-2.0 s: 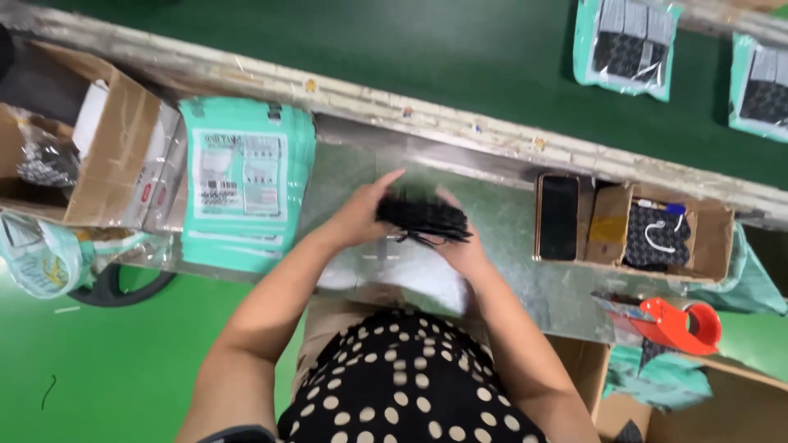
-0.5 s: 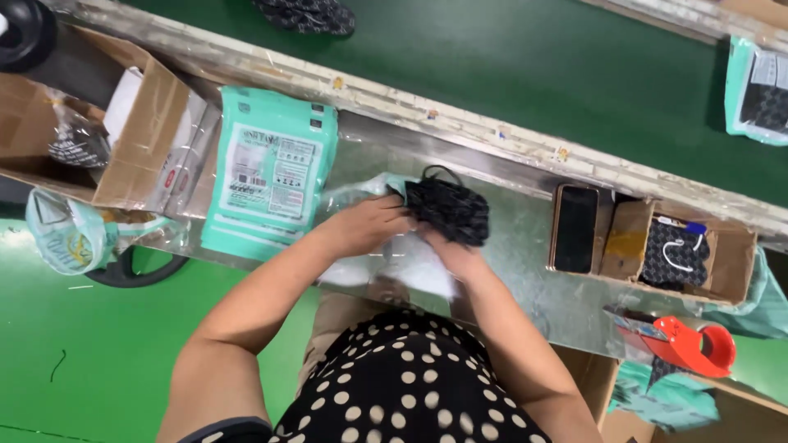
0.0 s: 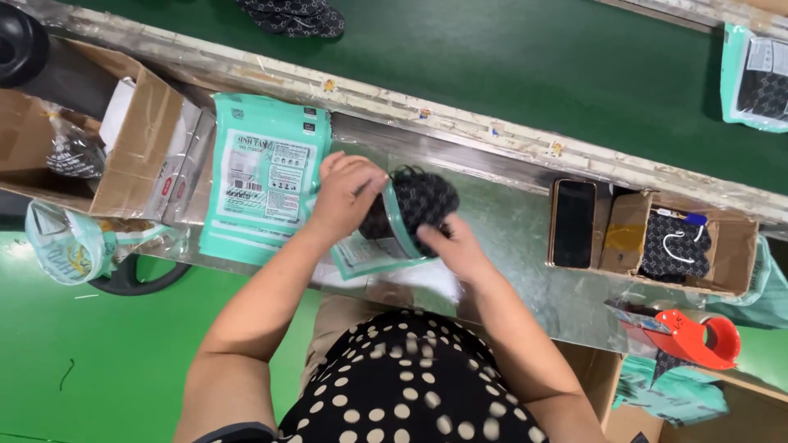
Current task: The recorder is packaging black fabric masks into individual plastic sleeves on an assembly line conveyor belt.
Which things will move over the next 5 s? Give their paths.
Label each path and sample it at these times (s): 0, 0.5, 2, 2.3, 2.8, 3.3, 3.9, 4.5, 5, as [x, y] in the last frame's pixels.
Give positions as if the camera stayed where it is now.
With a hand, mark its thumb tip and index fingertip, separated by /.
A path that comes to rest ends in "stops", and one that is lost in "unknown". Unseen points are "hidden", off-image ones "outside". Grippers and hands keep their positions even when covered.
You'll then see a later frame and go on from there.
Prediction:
stack of black patterned masks: [412, 209] [390, 243] [675, 54] stops
teal plastic sleeve: [379, 240] [397, 235] [678, 51] stops
stack of black patterned masks: [293, 17] [293, 17] outside outside [427, 197] [446, 212] [442, 216] [434, 229] [410, 237]
left hand: [387, 185]/[385, 185] [408, 203]/[403, 196] [333, 48]/outside [299, 29]/[302, 23] [409, 224]/[401, 171] [413, 237]/[429, 233] [407, 237]/[424, 235] [390, 238]/[405, 222] [356, 203]/[373, 183]
right hand: [413, 241]/[412, 225] [423, 237]/[427, 219] [444, 223]/[447, 216] [448, 215]/[450, 209] [432, 227]/[454, 185] [456, 209]/[522, 173] [448, 217]/[493, 177] [437, 239]/[439, 210] [420, 236]/[420, 203]

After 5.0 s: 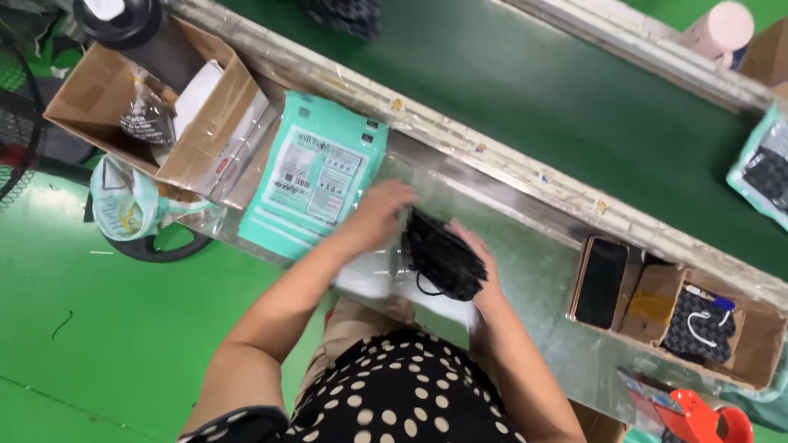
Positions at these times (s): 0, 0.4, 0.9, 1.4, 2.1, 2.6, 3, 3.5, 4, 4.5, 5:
stack of black patterned masks: [443, 256] [463, 244] [495, 227] [456, 255] [422, 266] [431, 264] [653, 165] [687, 124] stops
teal plastic sleeve: [318, 170] [330, 166] [409, 184] [422, 241] [449, 258] [462, 254] [653, 149] [721, 115] stops
stack of black patterned masks: [345, 15] [345, 15] [345, 15] [345, 15] [345, 15] [345, 15] [345, 15] [425, 4] [490, 217] [480, 239] [470, 246]
teal plastic sleeve: hidden hidden [366, 154] [366, 154] [366, 154] [366, 154] [366, 154] [366, 154] [366, 154] [366, 154] [338, 179]
left hand: [392, 214]/[413, 197] [343, 142]/[333, 134] [407, 242]/[416, 236] [442, 221]/[441, 220] [447, 238]/[443, 231] [447, 237]/[442, 227] [402, 69]/[377, 7] [392, 71]/[419, 54] [442, 254]/[453, 183] [405, 194]/[425, 178] [358, 143]/[348, 127]
right hand: [448, 257]/[454, 225] [460, 259]/[458, 244] [472, 242]/[471, 237] [435, 276]/[434, 258] [454, 255]/[467, 225] [452, 252]/[461, 252] [531, 237]/[530, 234] [490, 238]/[498, 225] [454, 263]/[496, 211] [458, 253]/[469, 227] [462, 267]/[472, 248]

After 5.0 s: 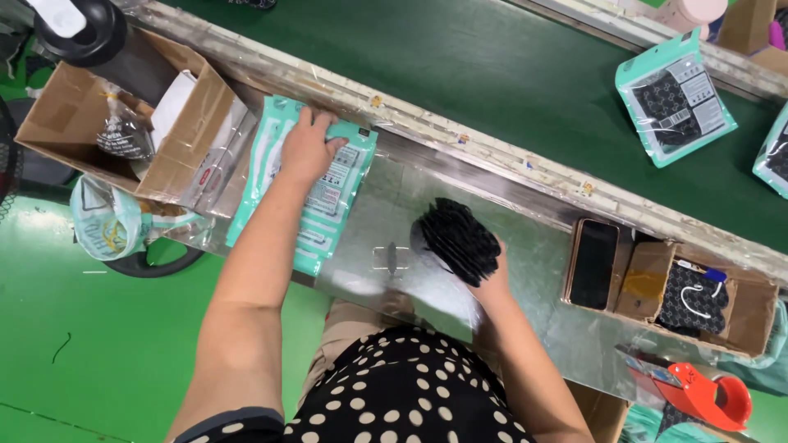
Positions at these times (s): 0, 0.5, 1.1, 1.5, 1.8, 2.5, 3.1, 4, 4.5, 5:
stack of black patterned masks: [461, 241] [472, 244] [467, 240] [426, 271] [422, 264] [412, 265] [715, 111] stops
teal plastic sleeve: [323, 182] [364, 190] [421, 230] [423, 273] [432, 259] [421, 259] [715, 111] stops
stack of black patterned masks: outside outside outside outside outside outside [355, 2] [494, 243] [479, 257] [498, 242]
teal plastic sleeve: hidden hidden [399, 186] [399, 186] [399, 186] [399, 186] [399, 186] [399, 186] [397, 208] [413, 201]
left hand: [344, 144]/[333, 129] [377, 192]/[375, 182] [440, 210]/[437, 184] [451, 239]/[451, 238] [440, 223]/[434, 216] [438, 233]/[424, 222] [379, 62]/outside [456, 273]/[475, 205] [419, 198]/[425, 177] [436, 223]/[450, 216]
right hand: [456, 262]/[464, 243] [458, 274]/[458, 262] [443, 262]/[443, 248] [425, 277]/[423, 266] [454, 261]/[459, 244] [460, 256]/[468, 255] [459, 252]/[463, 240] [474, 263]/[503, 229] [476, 277]/[472, 258] [474, 262]/[485, 244]

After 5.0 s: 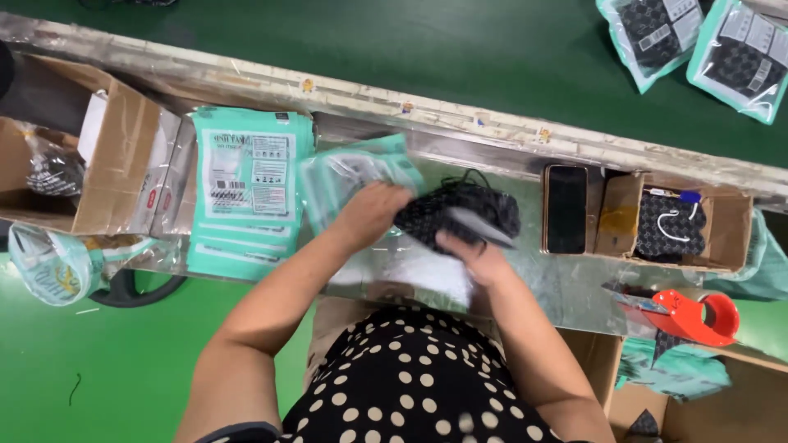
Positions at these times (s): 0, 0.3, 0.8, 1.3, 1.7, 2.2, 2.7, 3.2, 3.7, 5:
stack of black patterned masks: [458, 215] [453, 217] [403, 240] [386, 264] [395, 275] [395, 273] [420, 207] [659, 68] stops
teal plastic sleeve: [351, 194] [369, 209] [379, 254] [394, 259] [399, 271] [400, 269] [429, 210] [659, 57] stops
teal plastic sleeve: [363, 166] [363, 166] [363, 166] [363, 166] [363, 166] [363, 166] [363, 166] [411, 201] [255, 176] [246, 177]
stack of black patterned masks: hidden hidden hidden hidden hidden hidden [248, 14] [248, 14] [248, 14] [376, 187]
left hand: [394, 208]/[406, 199] [420, 247]/[426, 235] [408, 210]/[407, 211] [418, 232]/[412, 224] [423, 243]/[420, 239] [419, 241]/[415, 240] [374, 199]/[376, 175] [389, 210]/[382, 177] [245, 192]/[233, 173] [400, 252]/[422, 246]
right hand: [443, 239]/[451, 218] [430, 245]/[430, 233] [423, 262]/[414, 246] [419, 253]/[428, 216] [425, 244]/[425, 235] [425, 244]/[425, 239] [471, 211]/[471, 207] [453, 223]/[457, 215] [454, 223]/[456, 216] [430, 221]/[428, 184]

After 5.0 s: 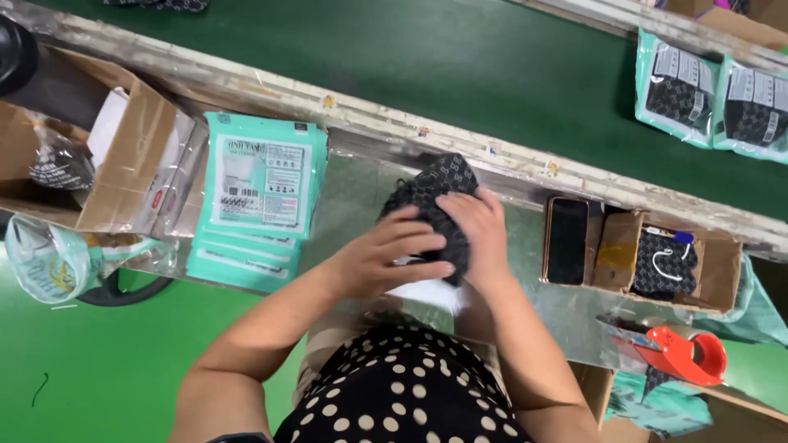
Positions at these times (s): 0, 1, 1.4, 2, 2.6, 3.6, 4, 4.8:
teal plastic sleeve: [264, 178] [264, 178] [271, 182] [348, 224] [373, 279] [391, 278] [401, 250] [660, 74]
stack of black patterned masks: [433, 212] [427, 247] [437, 241] [440, 249] [382, 275] [392, 282] [395, 250] [649, 80]
stack of black patterned masks: hidden hidden hidden outside outside outside outside [333, 33]
left hand: [416, 265]/[440, 262] [349, 201]/[362, 187] [279, 147]/[265, 138] [386, 260]/[399, 253] [399, 233]/[401, 237] [407, 249]/[405, 244] [384, 214]/[380, 200] [337, 68]/[346, 53]
right hand: [445, 235]/[447, 198] [431, 253]/[425, 229] [440, 260]/[431, 241] [417, 249]/[415, 239] [400, 275]/[401, 266] [416, 251]/[415, 243] [446, 243]/[446, 239] [444, 234]/[454, 217]

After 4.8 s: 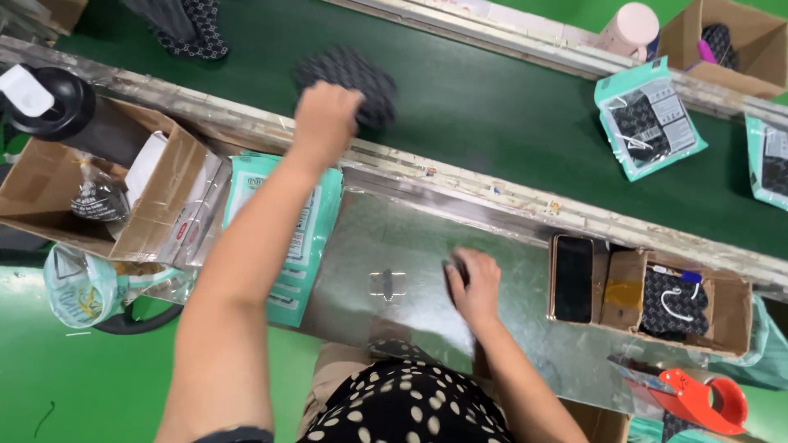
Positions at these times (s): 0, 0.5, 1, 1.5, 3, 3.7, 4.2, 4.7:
stack of black patterned masks: [347, 86] [429, 262] [424, 286] [437, 286] [391, 290] [392, 320] [394, 302] [383, 293]
teal plastic sleeve: [308, 228] [308, 228] [308, 228] [277, 229] [394, 297] [407, 322] [408, 307] [396, 298]
left hand: [350, 115]/[358, 102] [407, 285]/[401, 223] [399, 264]/[407, 241] [300, 192]/[287, 182] [401, 244]/[398, 238] [416, 277]/[413, 271] [414, 270]/[404, 263] [399, 257]/[389, 254]
right hand: [448, 268]/[457, 251] [421, 301]/[441, 250] [425, 280]/[437, 263] [431, 282]/[435, 275] [420, 291]/[412, 273] [420, 282]/[420, 273] [423, 284]/[432, 278] [433, 289]/[438, 288]

